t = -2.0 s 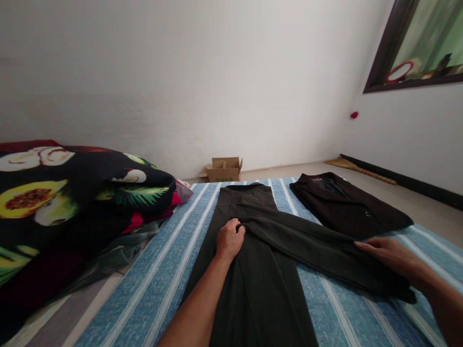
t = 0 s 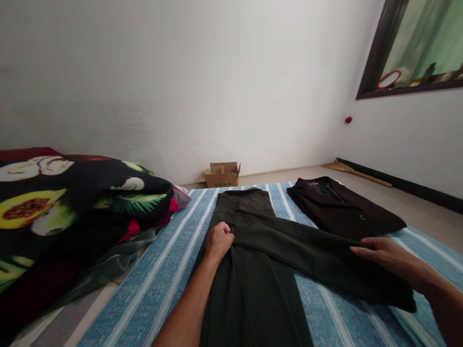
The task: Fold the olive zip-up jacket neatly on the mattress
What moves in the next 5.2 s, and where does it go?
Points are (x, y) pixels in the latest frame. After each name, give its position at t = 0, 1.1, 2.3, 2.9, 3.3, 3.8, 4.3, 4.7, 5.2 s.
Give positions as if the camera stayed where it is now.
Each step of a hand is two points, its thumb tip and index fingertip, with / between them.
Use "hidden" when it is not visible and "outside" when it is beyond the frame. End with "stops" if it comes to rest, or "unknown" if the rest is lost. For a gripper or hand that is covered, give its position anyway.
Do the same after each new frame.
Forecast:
olive zip-up jacket: (252, 260) (260, 251) (257, 253) (257, 255) (256, 255) (254, 259) (253, 257) stops
left hand: (227, 236)/(230, 232) (260, 217)/(254, 210) (258, 218)/(254, 209) (257, 221)/(258, 212) (284, 245)/(287, 242) (289, 263)/(292, 267) (286, 266)/(290, 269) (287, 266)/(290, 269) (336, 279)/(340, 271)
right hand: (348, 248)/(357, 261) (390, 253)/(369, 250) (399, 274)/(387, 258) (393, 273)/(386, 260) (390, 273)/(384, 262) (392, 273)/(385, 260) (397, 272)/(387, 258) (395, 271)/(382, 259) (387, 288)/(365, 259)

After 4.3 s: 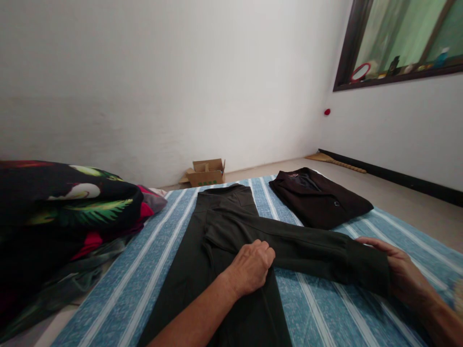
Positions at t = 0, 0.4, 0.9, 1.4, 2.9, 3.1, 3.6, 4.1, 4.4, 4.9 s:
olive zip-up jacket: (231, 258) (232, 257) (233, 256) (232, 258) (237, 253) (237, 253) (238, 251) (240, 250) (240, 251) (233, 256)
left hand: (265, 263)/(269, 265) (266, 262)/(269, 266) (311, 270)/(315, 261) (305, 272)/(308, 274) (245, 215)/(252, 216) (245, 215)/(250, 217) (249, 199)/(251, 200) (251, 201)/(254, 201) (253, 202)/(255, 203) (272, 257)/(271, 253)
right hand: (364, 255)/(356, 242) (362, 254)/(352, 245) (354, 272)/(337, 246) (354, 281)/(335, 255) (363, 270)/(347, 264) (365, 268)/(349, 264) (377, 267)/(364, 263) (362, 243)/(356, 249) (358, 239)/(358, 234) (361, 243)/(358, 237)

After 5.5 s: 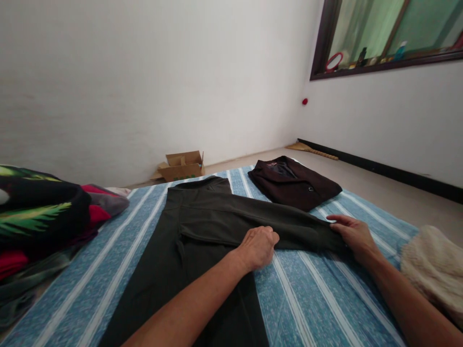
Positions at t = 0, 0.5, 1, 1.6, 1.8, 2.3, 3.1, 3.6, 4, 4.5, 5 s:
olive zip-up jacket: (210, 251) (210, 249) (209, 249) (211, 249) (211, 250) (211, 248) (212, 250) (213, 250) (214, 255) (216, 261) (216, 260)
left hand: (269, 248)/(272, 250) (271, 251)/(276, 253) (304, 258)/(305, 259) (308, 267)/(312, 256) (308, 266)/(311, 256) (290, 257)/(290, 260) (255, 261)/(261, 258) (258, 257)/(259, 256) (238, 231)/(235, 222) (239, 235)/(221, 220) (204, 226)/(200, 222)
right hand: (330, 225)/(325, 219) (330, 223)/(326, 217) (330, 223)/(326, 218) (313, 221)/(311, 218) (311, 216)/(310, 223) (313, 216)/(315, 223) (316, 221)/(318, 228) (317, 220)/(320, 227) (285, 234)/(284, 222) (275, 253)/(279, 228) (275, 253)/(279, 229)

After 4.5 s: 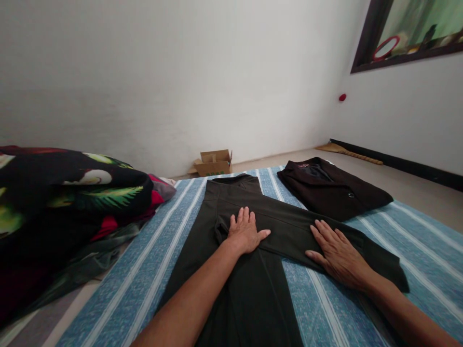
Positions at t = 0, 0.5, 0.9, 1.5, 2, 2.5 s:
left hand: (270, 229)/(252, 213) (238, 216)/(234, 212) (238, 228)/(232, 216) stops

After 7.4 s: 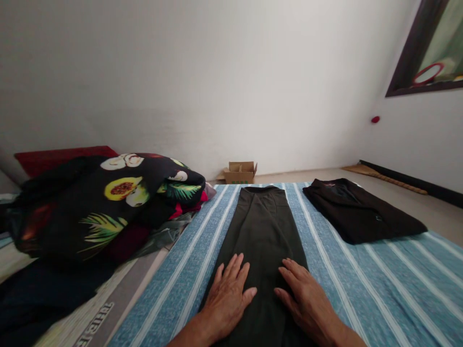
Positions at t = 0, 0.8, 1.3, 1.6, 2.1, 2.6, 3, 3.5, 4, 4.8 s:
olive zip-up jacket: (262, 254) (263, 278) (264, 290) (263, 291) (263, 290) (263, 289) (266, 292) (270, 295) (270, 299) (264, 281)
left hand: (253, 289)/(250, 265) (237, 337)/(227, 303) outside/(231, 306) unknown
right hand: (280, 291)/(277, 270) (287, 308)/(286, 285) stops

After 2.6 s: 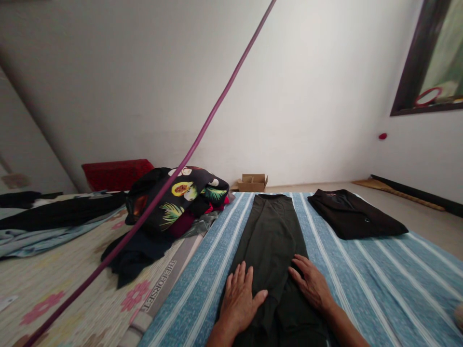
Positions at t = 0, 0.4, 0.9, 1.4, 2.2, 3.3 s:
right hand: (292, 269)/(290, 261) (293, 268)/(291, 260) (295, 267)/(293, 260) (296, 268)/(293, 261) (295, 267)/(289, 259) (301, 248)/(299, 249)

